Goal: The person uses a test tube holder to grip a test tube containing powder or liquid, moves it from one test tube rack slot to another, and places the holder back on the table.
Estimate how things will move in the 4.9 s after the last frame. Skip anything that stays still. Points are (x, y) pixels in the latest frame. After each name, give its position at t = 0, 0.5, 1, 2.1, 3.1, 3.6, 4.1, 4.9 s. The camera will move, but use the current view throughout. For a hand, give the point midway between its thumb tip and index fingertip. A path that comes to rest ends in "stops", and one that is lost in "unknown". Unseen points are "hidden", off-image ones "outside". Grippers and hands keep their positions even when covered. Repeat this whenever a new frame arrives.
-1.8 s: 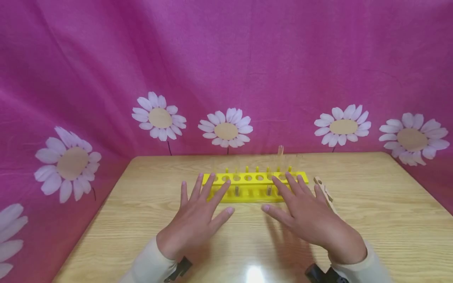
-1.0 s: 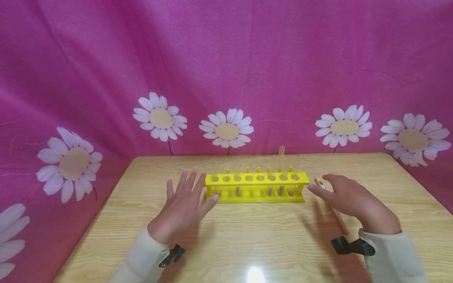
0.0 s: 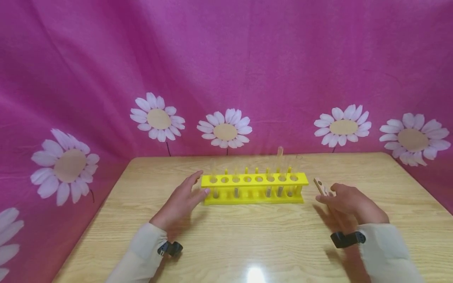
wooden test tube holder: (324, 190) (325, 190) (324, 190) (328, 187) (319, 158) (302, 149) (282, 150) (254, 157)

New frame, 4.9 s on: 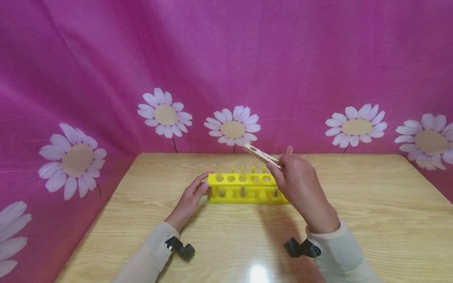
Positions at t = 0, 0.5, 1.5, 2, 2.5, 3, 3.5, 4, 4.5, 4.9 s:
wooden test tube holder: (265, 157) (258, 160) (254, 164) (254, 170) (253, 172) (253, 174) (254, 174) (254, 174) (257, 167) (259, 163)
glass test tube with gray powder: (243, 176) (243, 176) (243, 176) (243, 176) (243, 176) (243, 177) (244, 177) (244, 177) (246, 170) (248, 163)
right hand: (272, 168) (268, 170) (264, 175) (264, 179) (263, 181) (262, 181) (263, 182) (264, 181) (267, 178) (268, 175)

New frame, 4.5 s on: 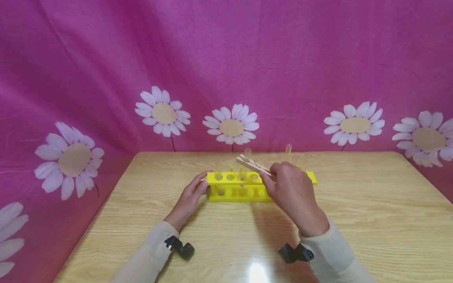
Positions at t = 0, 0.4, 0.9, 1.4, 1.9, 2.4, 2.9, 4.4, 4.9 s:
wooden test tube holder: (256, 166) (258, 162) (267, 157) (276, 156) (275, 157) (274, 159) (269, 163) (265, 174) (265, 173)
glass test tube with gray powder: (245, 168) (247, 162) (253, 157) (262, 157) (261, 158) (260, 160) (258, 165) (255, 175) (255, 176)
right hand: (266, 177) (267, 173) (276, 169) (285, 169) (285, 171) (283, 171) (278, 174) (275, 181) (275, 181)

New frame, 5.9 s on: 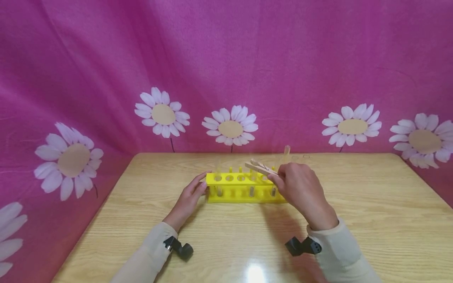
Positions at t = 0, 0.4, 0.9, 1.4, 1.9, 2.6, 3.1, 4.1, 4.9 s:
wooden test tube holder: (263, 169) (265, 164) (266, 161) (290, 150) (326, 153) (340, 165) (339, 173) (338, 182) (342, 189)
right hand: (274, 180) (274, 176) (275, 172) (299, 164) (334, 166) (344, 175) (344, 178) (342, 194) (348, 202)

